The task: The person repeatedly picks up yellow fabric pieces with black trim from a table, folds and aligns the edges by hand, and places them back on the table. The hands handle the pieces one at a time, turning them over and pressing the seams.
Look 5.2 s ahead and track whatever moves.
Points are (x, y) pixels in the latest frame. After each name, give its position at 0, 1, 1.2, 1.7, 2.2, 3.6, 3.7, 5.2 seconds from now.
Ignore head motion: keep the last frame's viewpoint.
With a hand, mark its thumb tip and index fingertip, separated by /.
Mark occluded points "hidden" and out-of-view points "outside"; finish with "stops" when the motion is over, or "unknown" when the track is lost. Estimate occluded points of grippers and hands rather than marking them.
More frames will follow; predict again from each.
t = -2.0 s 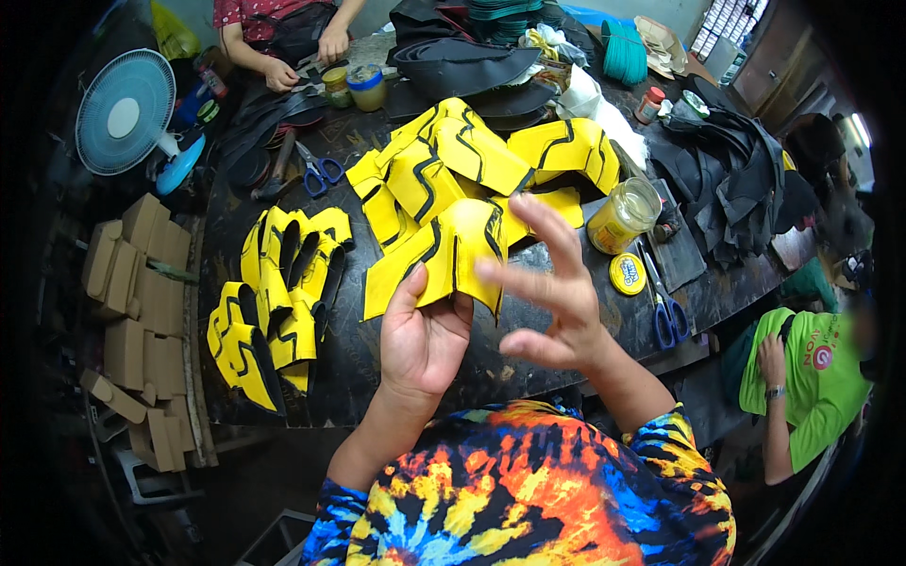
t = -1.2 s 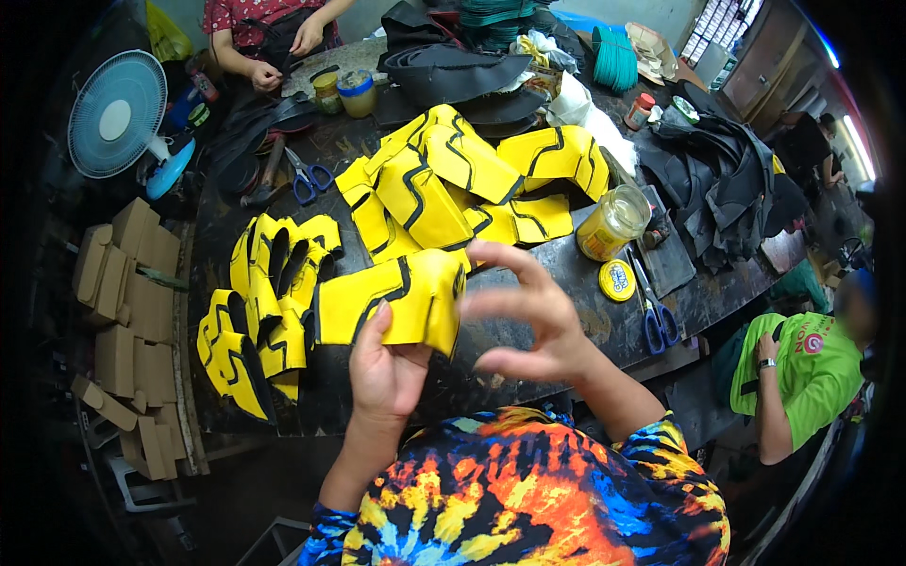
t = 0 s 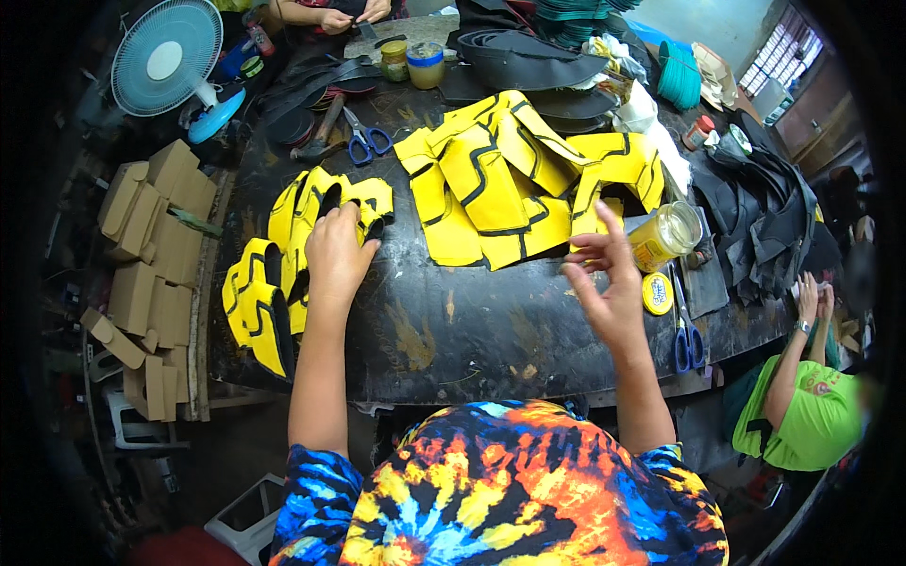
yellow fabric piece with black trim: (337, 205) (535, 301) (514, 298) (467, 265) (464, 259) (440, 244) (440, 245) (458, 261)
left hand: (367, 239)/(353, 222) (433, 285)/(521, 287) (469, 287)/(496, 260) (479, 291)/(473, 249) (491, 299)/(486, 258) (413, 248)/(451, 228) (413, 248)/(450, 231) (386, 256)/(425, 227)
right hand: (567, 270)/(594, 206) (549, 315)/(573, 205) (572, 314)/(596, 228) (665, 245)/(682, 228) (575, 315)/(573, 264) (525, 324)/(501, 261) (524, 323)/(502, 268) (559, 302)/(578, 258)

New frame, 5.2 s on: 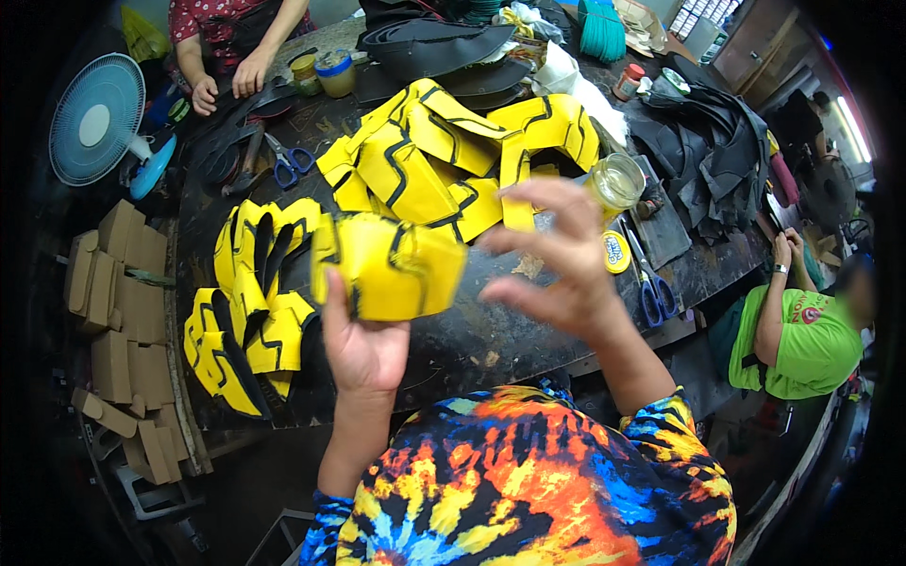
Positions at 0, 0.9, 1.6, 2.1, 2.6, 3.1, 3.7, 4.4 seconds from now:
yellow fabric piece with black trim: (388, 266) (370, 259) (387, 246) (403, 247) (401, 248) (370, 262) (359, 232) (332, 206)
yellow fabric piece with black trim: hidden hidden hidden hidden hidden hidden (256, 229) (415, 235)
left hand: (315, 278)/(349, 239) (369, 269)/(378, 229) (355, 272)/(382, 232) (368, 274)/(403, 233) (361, 274)/(395, 235) (347, 257)/(366, 226) (263, 234)/(241, 213) (425, 283)/(434, 246)
right hand: (497, 286)/(507, 237) (565, 281)/(575, 221) (460, 322)/(448, 261) (441, 297)/(425, 234) (440, 339)/(421, 281) (463, 304)/(449, 200) (387, 253)/(385, 180) (450, 264)/(489, 143)

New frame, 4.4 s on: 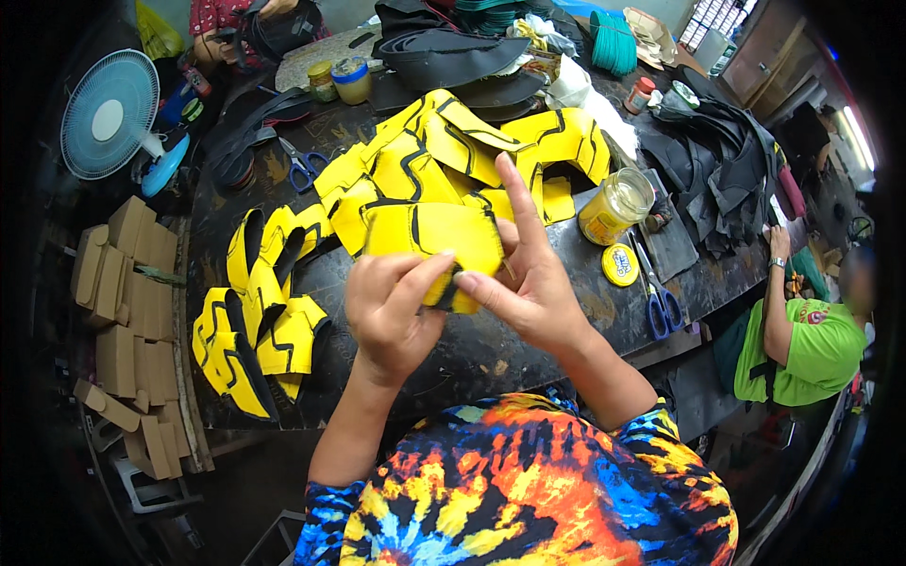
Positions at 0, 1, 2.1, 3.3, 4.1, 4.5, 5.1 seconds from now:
yellow fabric piece with black trim: (432, 243) (492, 324) (420, 270) (331, 235) (388, 218) (414, 223) (442, 231)
large blue-handled scissors: (655, 291) (655, 291) (655, 291) (654, 288) (680, 323) (478, 281) (519, 276)
left hand: (440, 291)/(450, 255) (439, 286)/(493, 268) (463, 315)/(455, 271) (364, 261)/(348, 226) (441, 266)/(445, 243) (466, 286)/(474, 274) (486, 292)/(496, 276)
right hand: (465, 273)/(506, 156) (504, 341)/(474, 256) (502, 321)/(489, 275) (668, 307)/(679, 268) (665, 327)/(696, 249) (545, 300)/(493, 232) (565, 303)/(526, 238)

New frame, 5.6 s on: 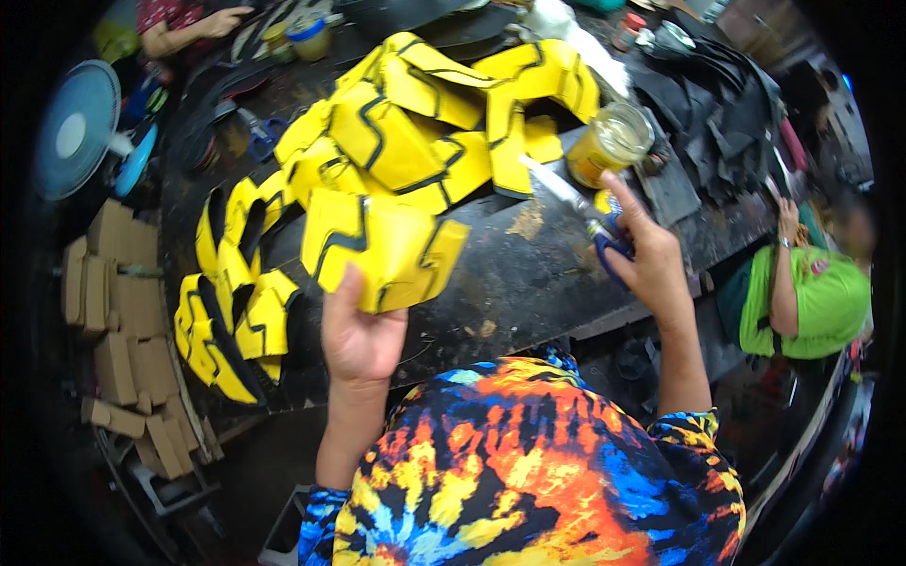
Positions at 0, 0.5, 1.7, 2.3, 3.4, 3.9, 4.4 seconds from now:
yellow fabric piece with black trim: (382, 252) (420, 264) (433, 255) (396, 242) (351, 250) (405, 220) (403, 216)
large blue-handled scissors: (592, 216) (605, 263) stops
left hand: (347, 267)/(351, 228) (375, 271)/(406, 233) (362, 255)/(408, 220) (332, 250)/(368, 212) (370, 267)/(384, 217) (366, 253)/(397, 206) (365, 245)/(393, 200)
right hand: (605, 250)/(610, 174) (584, 273)/(599, 202) (470, 259)/(463, 221) (536, 232)/(556, 171) (455, 273)/(438, 224) (436, 288)/(418, 236) (446, 294)/(414, 277)

